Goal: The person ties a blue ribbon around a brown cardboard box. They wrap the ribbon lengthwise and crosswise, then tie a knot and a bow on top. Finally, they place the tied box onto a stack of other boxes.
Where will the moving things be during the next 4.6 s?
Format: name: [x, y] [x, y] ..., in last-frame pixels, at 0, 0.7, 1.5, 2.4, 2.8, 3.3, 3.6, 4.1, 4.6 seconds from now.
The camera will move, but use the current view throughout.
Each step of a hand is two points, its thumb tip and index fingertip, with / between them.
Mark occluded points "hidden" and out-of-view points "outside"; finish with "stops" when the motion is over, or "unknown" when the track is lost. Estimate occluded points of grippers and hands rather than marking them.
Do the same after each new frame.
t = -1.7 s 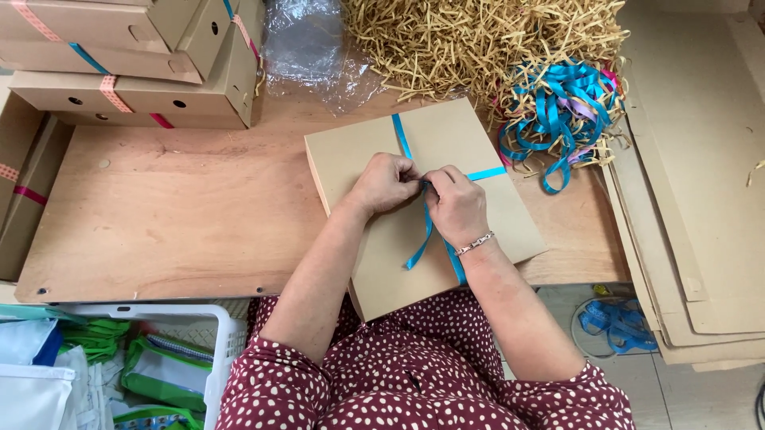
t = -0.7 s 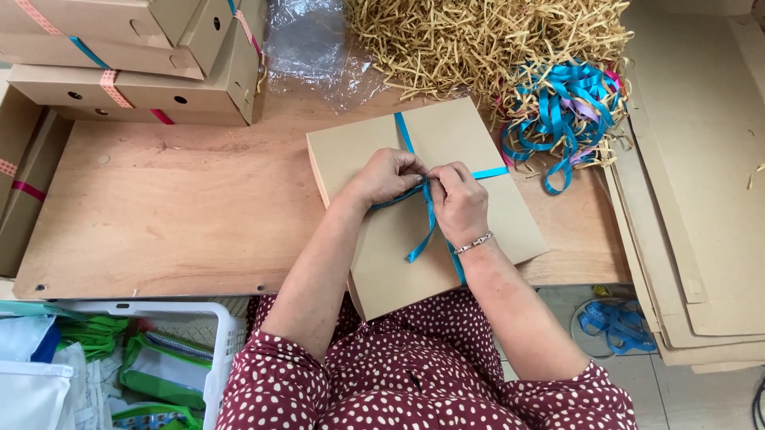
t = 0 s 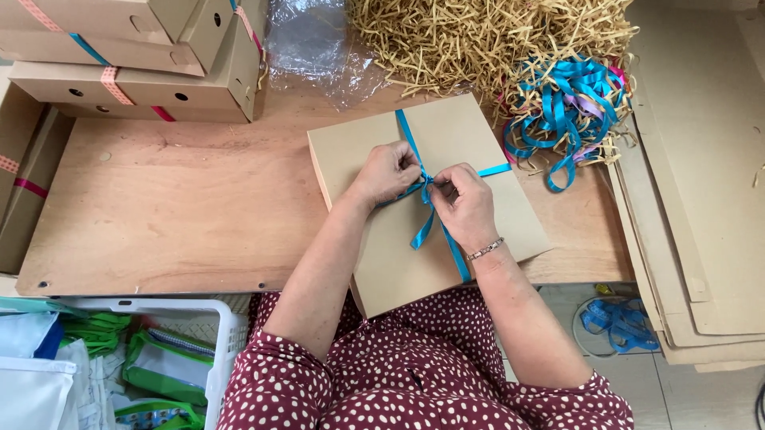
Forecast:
left hand: [414, 166]/[416, 165] [417, 169]/[418, 170] [418, 171]/[416, 173] [423, 185]/[428, 178] [424, 177]/[427, 174] [424, 175]/[427, 171] [422, 172]/[427, 169] [426, 181]/[429, 172] [423, 178]/[428, 172]
right hand: [433, 185]/[438, 183] [433, 181]/[431, 179] [429, 178]/[436, 182] [438, 170]/[440, 179] [432, 181]/[434, 176] [440, 177]/[443, 178] [444, 176]/[443, 173] [441, 170]/[439, 173] [436, 178]/[434, 173]

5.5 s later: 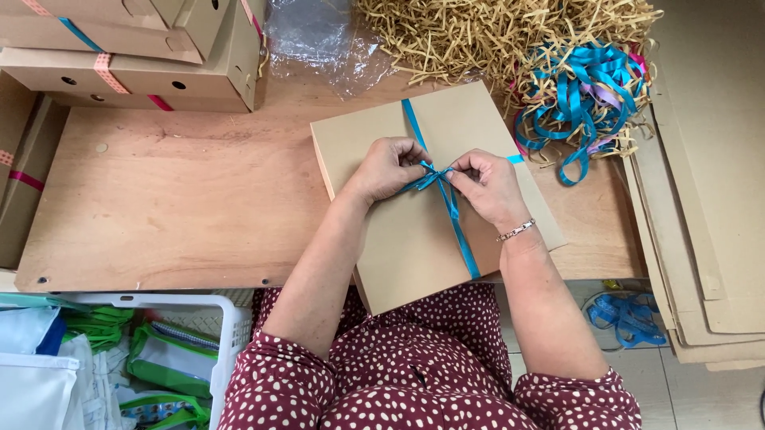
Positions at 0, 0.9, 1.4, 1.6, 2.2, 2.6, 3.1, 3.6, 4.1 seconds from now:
brown cardboard box: [433, 188] [433, 188] [433, 188] [433, 188] [433, 188] [433, 188] [433, 189] [403, 192] [398, 198]
blue satin ribbon: [435, 176] [437, 179] [437, 181] [437, 177] [439, 179] [442, 179] [438, 179] [404, 181] [402, 190]
left hand: [423, 171]/[431, 161] [427, 171]/[431, 168] [428, 173]/[429, 172] [428, 164]/[432, 159] [387, 181]/[392, 168] [429, 203]/[440, 204] [333, 172]/[315, 168] [316, 175]/[301, 164] [322, 172]/[313, 180]
right hand: [452, 175]/[449, 174] [453, 182]/[453, 182] [451, 196]/[450, 194] [453, 195]/[452, 189] [459, 212]/[463, 208] [478, 204]/[473, 199] [538, 196]/[541, 207] [499, 232]/[496, 240] [494, 204]/[488, 194]

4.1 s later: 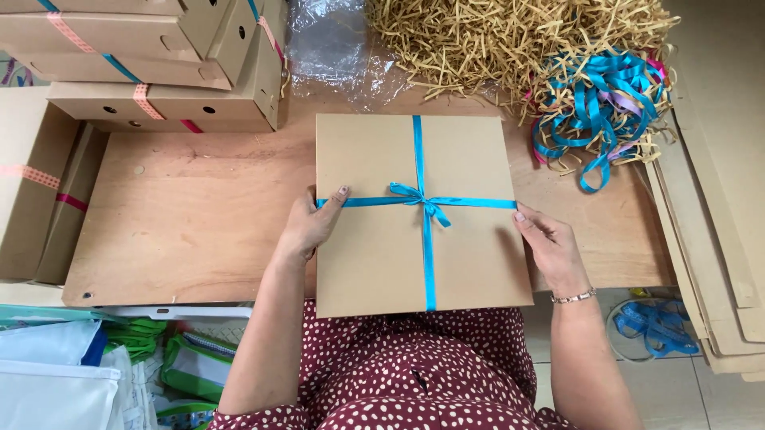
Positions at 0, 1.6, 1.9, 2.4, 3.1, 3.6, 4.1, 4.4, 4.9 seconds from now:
brown cardboard box: [420, 209] [423, 212] [401, 217] [297, 244] outside outside outside outside outside
blue satin ribbon: [423, 201] [426, 200] [405, 203] [297, 228] outside outside outside outside outside
left hand: [345, 185]/[336, 193] [321, 186]/[324, 188] [267, 197]/[294, 187] [111, 264]/[155, 250] outside outside outside outside outside
right hand: [515, 213]/[509, 203] [543, 271]/[525, 237] [523, 273]/[505, 244] [449, 284]/[432, 249] [60, 235]/[76, 213] outside outside outside/[1, 222] outside/[20, 227]

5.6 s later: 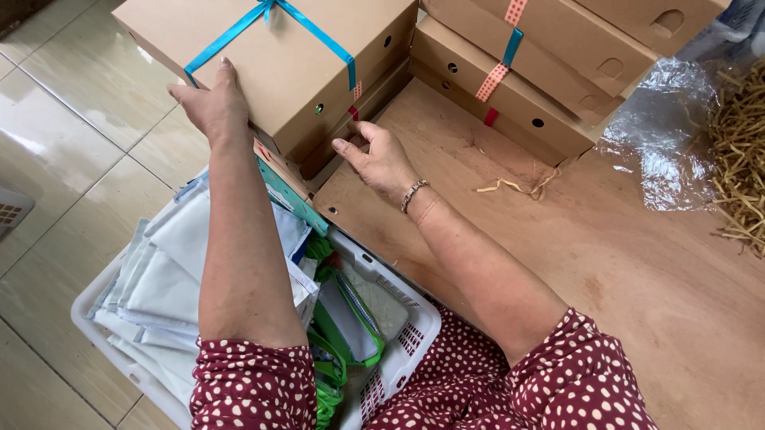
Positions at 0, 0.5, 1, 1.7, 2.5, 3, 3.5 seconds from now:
brown cardboard box: [269, 33] [269, 37] [268, 36] [270, 33] [268, 22] [274, 22] [290, 25]
blue satin ribbon: [268, 5] [266, 6] [269, 7] [269, 4] outside outside outside
left hand: [223, 59]/[184, 83] [216, 74]/[213, 90] [236, 59]/[205, 89] [233, 55]/[201, 89] [270, 56]/[193, 85] [307, 71]/[207, 107] [353, 103]/[266, 119]
right hand: [335, 142]/[340, 132] [357, 156]/[359, 151] [370, 166]/[370, 161] [388, 185]/[385, 182] [433, 212]/[428, 206] [462, 224]/[455, 215] [501, 257]/[492, 246]

